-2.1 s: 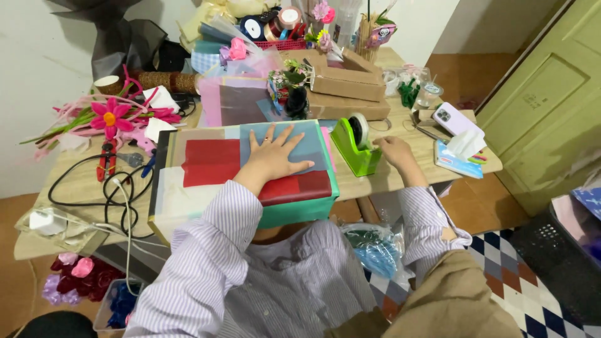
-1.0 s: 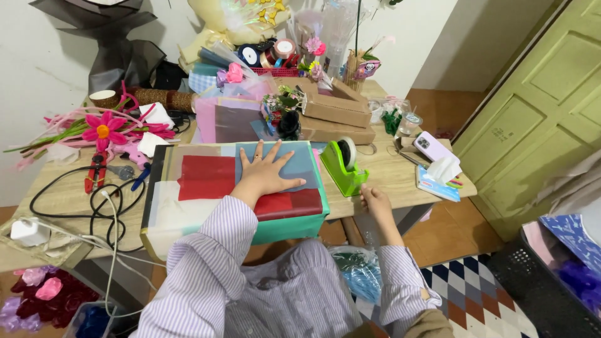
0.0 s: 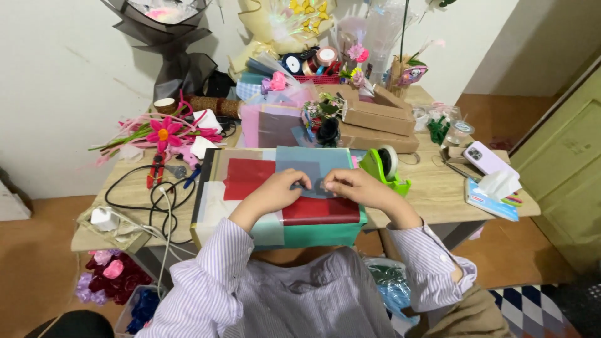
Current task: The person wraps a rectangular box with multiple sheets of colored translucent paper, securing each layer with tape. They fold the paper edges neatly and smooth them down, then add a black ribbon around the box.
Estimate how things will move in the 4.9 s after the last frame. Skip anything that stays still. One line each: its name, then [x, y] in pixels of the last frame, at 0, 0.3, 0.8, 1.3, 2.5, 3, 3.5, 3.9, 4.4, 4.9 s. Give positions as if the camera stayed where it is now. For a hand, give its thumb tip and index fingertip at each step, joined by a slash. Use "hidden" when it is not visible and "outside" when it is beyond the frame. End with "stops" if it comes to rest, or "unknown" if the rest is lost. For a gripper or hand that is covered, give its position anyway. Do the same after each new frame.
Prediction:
strip of clear tape: [315, 186] [315, 191] [317, 192] [320, 191] [324, 199] [320, 194] hidden hidden hidden hidden
strip of clear tape: hidden hidden hidden hidden hidden hidden hidden [404, 202] [394, 216] [398, 212]
left hand: [303, 191]/[308, 189] [321, 194]/[312, 193] [309, 190]/[311, 191] [310, 189]/[313, 189] [293, 197]/[309, 195] [310, 192]/[297, 192] [342, 178]/[337, 159] [334, 172]/[328, 155] [324, 165]/[322, 151] [316, 160]/[318, 148]
right hand: [327, 185]/[325, 189] [321, 193]/[322, 198] [325, 196]/[325, 199] [328, 194]/[322, 191] [337, 200]/[345, 189] [403, 172]/[404, 177] [399, 172]/[400, 179] [410, 191]/[411, 198] [397, 197]/[395, 201] [402, 192]/[397, 194]

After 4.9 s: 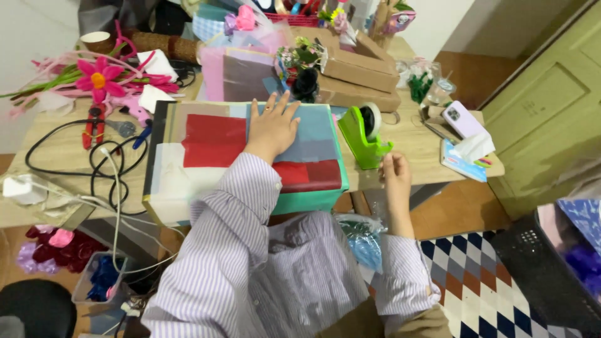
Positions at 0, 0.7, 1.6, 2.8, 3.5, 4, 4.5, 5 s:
box covered in colored paper patches: [246, 160] [246, 160] [246, 160] [246, 160] [246, 160] [246, 160] [258, 160] [272, 157]
blue translucent paper sheet: [290, 133] [299, 135] [299, 135] [301, 133] stops
strip of clear tape: [382, 174] [291, 103] [290, 99] [294, 106] [282, 107] [269, 107] hidden hidden
left hand: [296, 118]/[299, 103] [284, 99]/[294, 101] [278, 99]/[280, 98] [277, 105]/[293, 104] [265, 106]/[265, 103] [246, 123]/[253, 113] [197, 209]/[174, 182] [224, 202]/[203, 187]
right hand: [387, 153]/[382, 155] [293, 107]/[293, 110] [297, 102]/[298, 103] [301, 105]/[313, 98] [314, 106]/[296, 104] [309, 116]/[285, 110] [356, 124]/[354, 104] [385, 128]/[377, 144]

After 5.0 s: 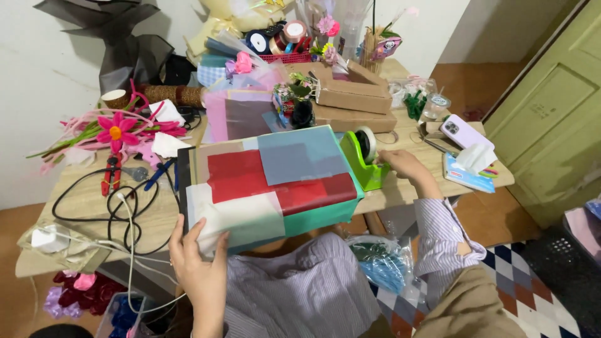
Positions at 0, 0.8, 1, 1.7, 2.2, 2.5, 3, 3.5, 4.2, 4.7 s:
strip of clear tape: hidden hidden hidden [383, 183] [381, 195] [378, 194] [383, 197] [264, 140] [256, 149] [261, 153]
left hand: [226, 235]/[205, 221] [229, 236]/[206, 222] [230, 236]/[206, 223] [229, 237]/[205, 223] [229, 236]/[204, 223] [229, 235]/[204, 224] [235, 231]/[217, 214] [248, 146]/[250, 142] [247, 134]/[250, 163] [261, 149]/[263, 140]
right hand: [381, 149]/[376, 164] [391, 167]/[388, 181] [390, 172]/[387, 184] [392, 172]/[391, 180] [385, 175]/[379, 186] [383, 176]/[379, 182] [390, 185]/[385, 182] [279, 143]/[277, 140] [266, 157]/[261, 155] [265, 162]/[259, 155]

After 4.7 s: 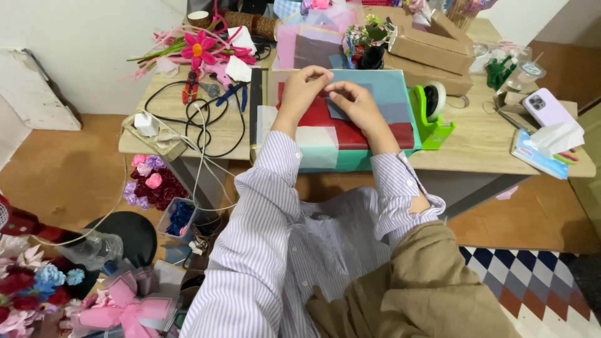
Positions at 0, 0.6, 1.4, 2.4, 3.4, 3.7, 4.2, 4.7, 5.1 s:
strip of clear tape: [328, 84] [330, 83] [328, 89] stops
left hand: [330, 79]/[333, 71] [332, 71]/[333, 68] [328, 81]/[329, 77] [328, 86]/[331, 85] [329, 85]/[332, 87] [329, 86]/[332, 88] [315, 84]/[320, 84] stops
right hand: [329, 93]/[325, 86] [331, 89]/[329, 84] [330, 98]/[340, 85] [330, 104]/[343, 96] [334, 105]/[347, 93] [332, 106]/[346, 93] [328, 111]/[340, 95] [324, 86]/[348, 96] [325, 106]/[350, 91]

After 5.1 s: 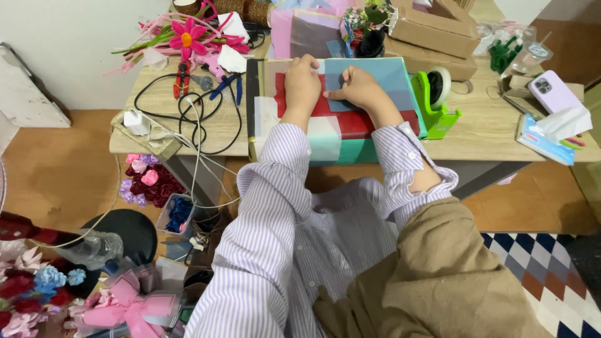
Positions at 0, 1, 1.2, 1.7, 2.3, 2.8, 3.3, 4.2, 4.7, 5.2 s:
box covered in colored paper patches: [335, 111] [335, 111] [335, 111] [335, 111] [337, 112] [333, 119] [337, 114] [343, 112] [351, 112] [353, 109]
pink translucent paper sheet: [297, 34] [297, 34] [297, 34] [297, 34] [297, 34] [297, 34] [297, 34] [297, 34] outside [321, 25]
left hand: [307, 72]/[317, 68] [317, 71]/[318, 67] [331, 80]/[322, 67] [318, 72]/[314, 68] [345, 144]/[344, 116] [366, 155]/[362, 114] [293, 144]/[294, 123] [274, 94]/[277, 82] [339, 39]/[333, 26] [287, 52]/[290, 38]
right hand: [324, 96]/[350, 80] [328, 101]/[340, 89] [328, 102]/[339, 90] [325, 102]/[334, 97] [439, 119]/[438, 106] [425, 117]/[422, 105] [409, 119]/[398, 116] [389, 111]/[384, 94] [368, 112]/[360, 98] [374, 110]/[365, 100]

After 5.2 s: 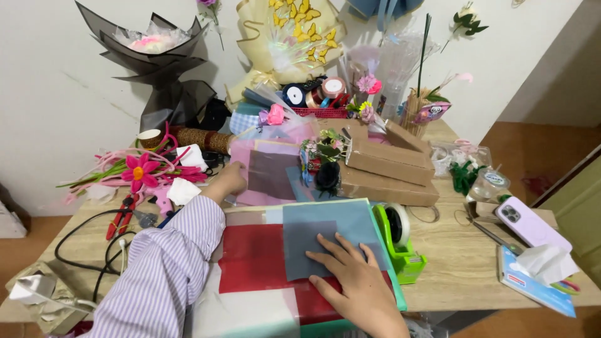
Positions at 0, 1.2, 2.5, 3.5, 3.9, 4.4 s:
dark gray translucent paper sheet: [273, 175] [270, 160] [216, 252] [216, 283] [221, 285] [216, 293]
pink translucent paper sheet: [260, 171] [248, 173] stops
left hand: [238, 183]/[245, 167] [244, 156]/[244, 164] [217, 211]/[212, 184] [252, 285]/[258, 253] [261, 293]/[260, 254] [282, 306]/[277, 242]
right hand: [311, 275]/[305, 256] [307, 275]/[301, 256] [267, 259]/[259, 249] [283, 323]/[284, 281] [288, 328]/[288, 286] [282, 330]/[288, 282]

